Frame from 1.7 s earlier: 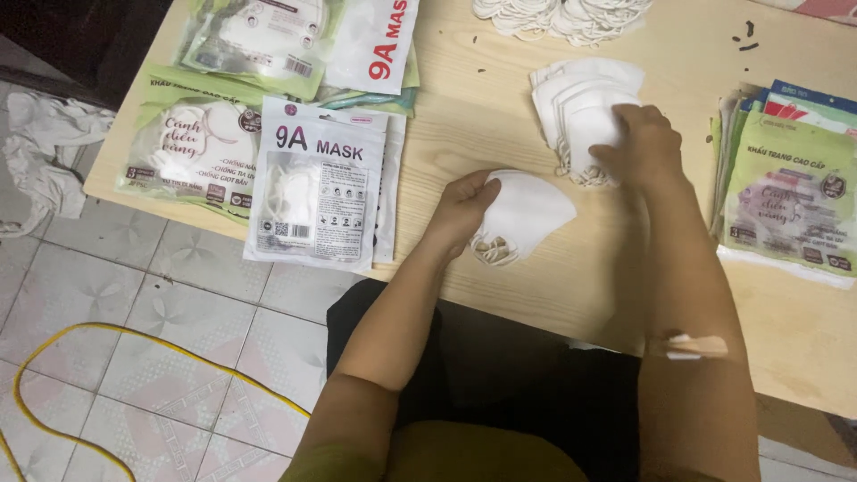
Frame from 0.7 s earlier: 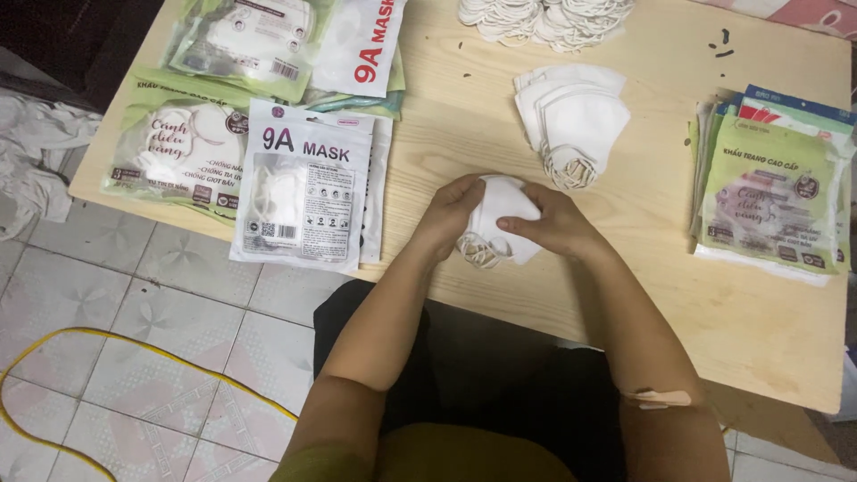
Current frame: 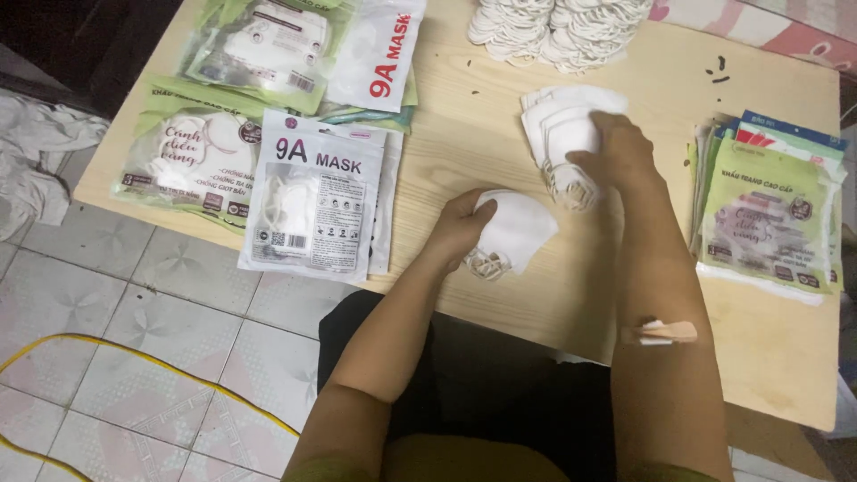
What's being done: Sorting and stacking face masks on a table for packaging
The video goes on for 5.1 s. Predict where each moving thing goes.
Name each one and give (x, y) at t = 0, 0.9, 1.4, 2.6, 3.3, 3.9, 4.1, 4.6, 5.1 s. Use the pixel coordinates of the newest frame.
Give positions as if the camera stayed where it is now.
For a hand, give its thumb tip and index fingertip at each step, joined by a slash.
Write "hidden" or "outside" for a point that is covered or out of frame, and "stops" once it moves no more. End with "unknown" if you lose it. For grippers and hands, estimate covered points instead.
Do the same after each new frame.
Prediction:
stack of white face masks: (510, 232) (499, 228) (490, 223) (512, 239) (507, 235) (505, 228) (496, 227) (501, 238) (497, 233)
white face mask: (576, 150) (575, 189) (575, 203) (522, 232) hidden hidden hidden hidden hidden
white face mask: hidden hidden hidden (583, 173) (573, 182) (599, 184) (601, 208) (526, 222) (559, 218)
left hand: (495, 199)/(503, 191) (484, 194)/(489, 186) (476, 191)/(482, 183) (490, 195)/(501, 191) (497, 204)/(502, 193) (482, 198)/(492, 184) (483, 194)/(488, 183) (493, 192)/(499, 189) (489, 192)/(494, 188)
right hand: (572, 155)/(593, 115) (601, 191)/(609, 184) (604, 205)/(613, 181) (545, 213)/(543, 203) (579, 200)/(617, 166) (639, 178)/(655, 172) (630, 190)/(641, 176) (547, 206)/(555, 198) (582, 199)/(591, 191)

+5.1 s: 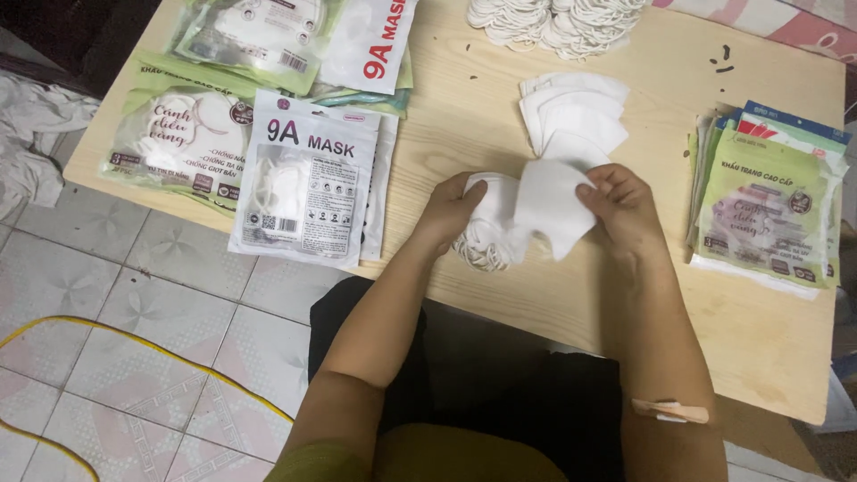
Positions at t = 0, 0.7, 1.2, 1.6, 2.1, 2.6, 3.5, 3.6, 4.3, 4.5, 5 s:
stack of white face masks: (491, 220) (513, 222) (506, 220) (501, 218) (494, 225) (505, 225) (505, 217) stops
white face mask: (576, 150) (567, 164) (583, 170) (574, 191) (538, 202) (528, 206) hidden hidden hidden hidden hidden
white face mask: hidden hidden hidden hidden hidden hidden (580, 146) (581, 152) (517, 207) hidden hidden
white face mask: hidden hidden hidden hidden hidden hidden hidden hidden hidden (560, 119) (591, 143)
left hand: (484, 178)/(490, 174) (491, 205)/(500, 163) (483, 202)/(505, 197) (494, 179)/(503, 184) (489, 182)/(489, 183) (492, 180)/(502, 178) (479, 182)/(487, 175) stops
right hand: (577, 187)/(586, 179) (582, 178)/(595, 159) (607, 166)/(623, 159) (602, 180)/(615, 166) (573, 188)/(579, 181) (556, 186)/(562, 178) (607, 146)/(613, 141) (609, 150)/(613, 149) (566, 136)/(568, 128) (565, 124)/(587, 74) (621, 136)/(629, 133)

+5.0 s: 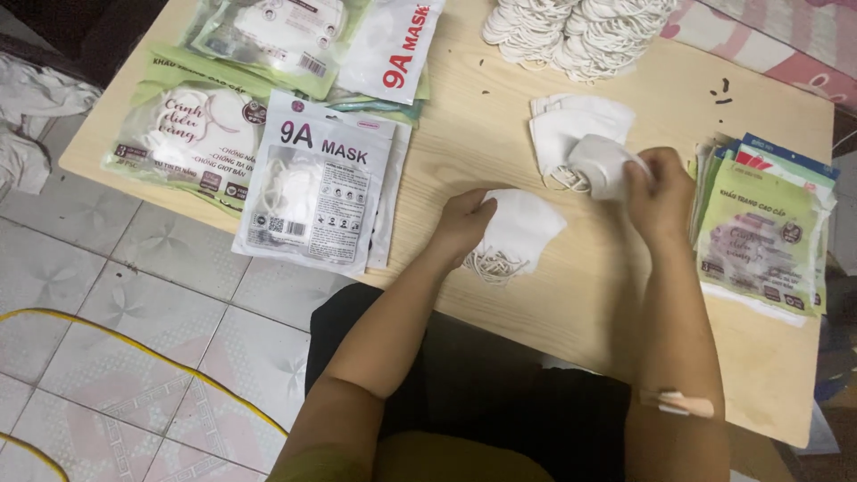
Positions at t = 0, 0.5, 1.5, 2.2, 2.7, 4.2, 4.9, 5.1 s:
fanned pile of white face masks: (576, 131) (576, 131) (576, 131) (576, 131) (570, 135) (585, 182) stops
white face mask: (603, 166) (529, 234) hidden hidden hidden hidden hidden hidden
white face mask: hidden hidden (586, 155) (523, 228) hidden hidden hidden hidden
right hand: (633, 162)/(640, 159) (549, 216)/(553, 211) (593, 158)/(610, 150) (545, 182)/(550, 173) (551, 156)/(580, 130) (564, 201)/(575, 185) (579, 203)/(587, 184) (594, 212)/(620, 188)

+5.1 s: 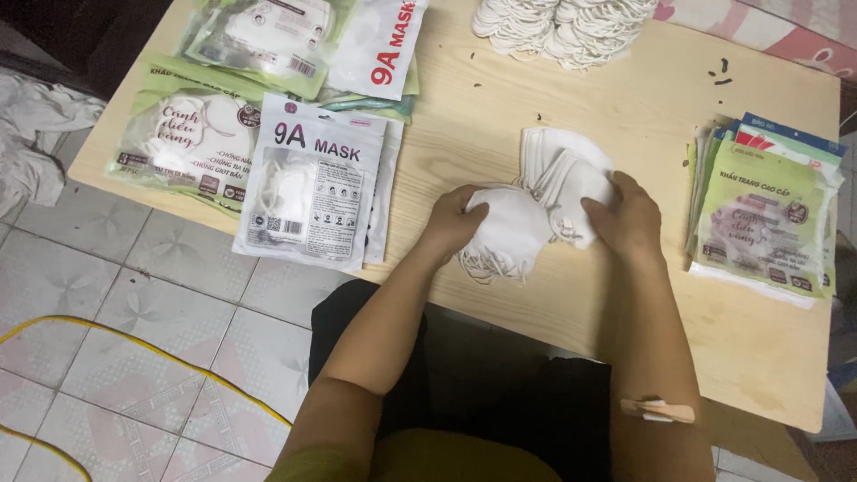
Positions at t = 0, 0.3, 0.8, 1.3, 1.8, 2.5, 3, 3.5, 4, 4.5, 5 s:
white face mask: (583, 198) (580, 197) (585, 188) (517, 235) hidden hidden hidden hidden hidden hidden hidden
white face mask: hidden hidden hidden hidden (577, 195) (590, 216) (526, 239) hidden hidden hidden hidden
white face mask: hidden hidden hidden hidden hidden hidden hidden (577, 194) (575, 192) (555, 228) (517, 238)
left hand: (487, 201)/(491, 189) (485, 200)/(488, 186) (480, 206)/(500, 191) (500, 194)/(497, 195) (484, 199)/(486, 195) (497, 194)/(505, 187) (506, 199)/(517, 196) (494, 194)/(502, 192) (493, 196)/(501, 196) (492, 196)/(503, 196) (503, 199)/(507, 198)
right hand: (589, 201)/(615, 175) (587, 199)/(608, 175) (624, 173)/(624, 168) (522, 211)/(526, 199) (574, 202)/(603, 179) (616, 187)/(624, 179) (533, 212)/(539, 201) (580, 206)/(601, 183) (578, 207)/(594, 195) (560, 206)/(565, 193) (518, 213)/(524, 211)

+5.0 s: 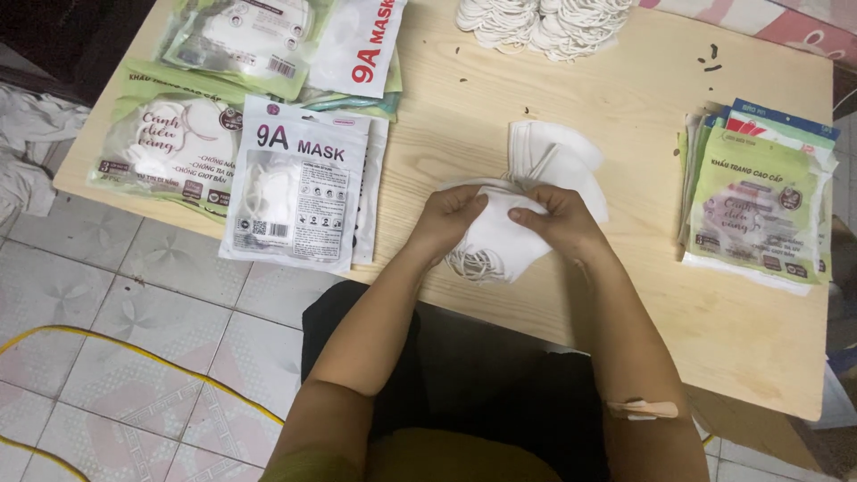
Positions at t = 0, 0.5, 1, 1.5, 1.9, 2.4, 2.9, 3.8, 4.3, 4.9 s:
white face mask: hidden (565, 187) (603, 173) (511, 232) hidden hidden hidden hidden hidden hidden
white face mask: hidden hidden hidden hidden hidden (562, 186) (560, 212) (544, 206) (514, 230) hidden
right hand: (506, 208)/(512, 206) (567, 195)/(590, 170) (632, 165)/(632, 162) (514, 209)/(519, 201) (558, 178)/(569, 168) (580, 183)/(592, 174) (589, 186)/(603, 169) (575, 183)/(581, 175) (535, 189)/(536, 182) (577, 178)/(591, 164)

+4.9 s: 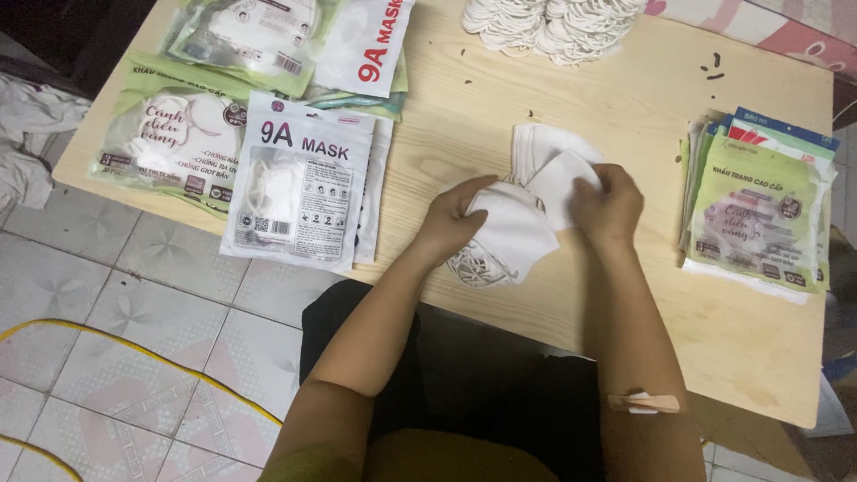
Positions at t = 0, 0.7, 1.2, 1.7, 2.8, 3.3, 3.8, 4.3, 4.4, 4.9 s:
white face mask: (562, 187) (521, 230) (516, 227) hidden hidden hidden hidden hidden hidden hidden
white face mask: hidden hidden hidden (573, 186) (550, 211) (529, 215) (526, 227) (524, 228) (532, 228) (516, 226)
left hand: (486, 208)/(495, 181) (501, 202)/(500, 201) (488, 205)/(489, 199) (490, 198)/(490, 194) (477, 192)/(487, 191) (482, 193)/(490, 192) (482, 193)/(487, 192) (485, 193)/(490, 192) (485, 194)/(492, 192) (485, 201)/(486, 185)
right hand: (580, 182)/(593, 168) (526, 211)/(534, 201) (557, 202)/(564, 179) (573, 198)/(606, 169) (579, 196)/(581, 185) (553, 204)/(559, 201) (553, 205)/(559, 197) (553, 213)/(556, 204) (570, 206)/(573, 199) (550, 197)/(552, 195)

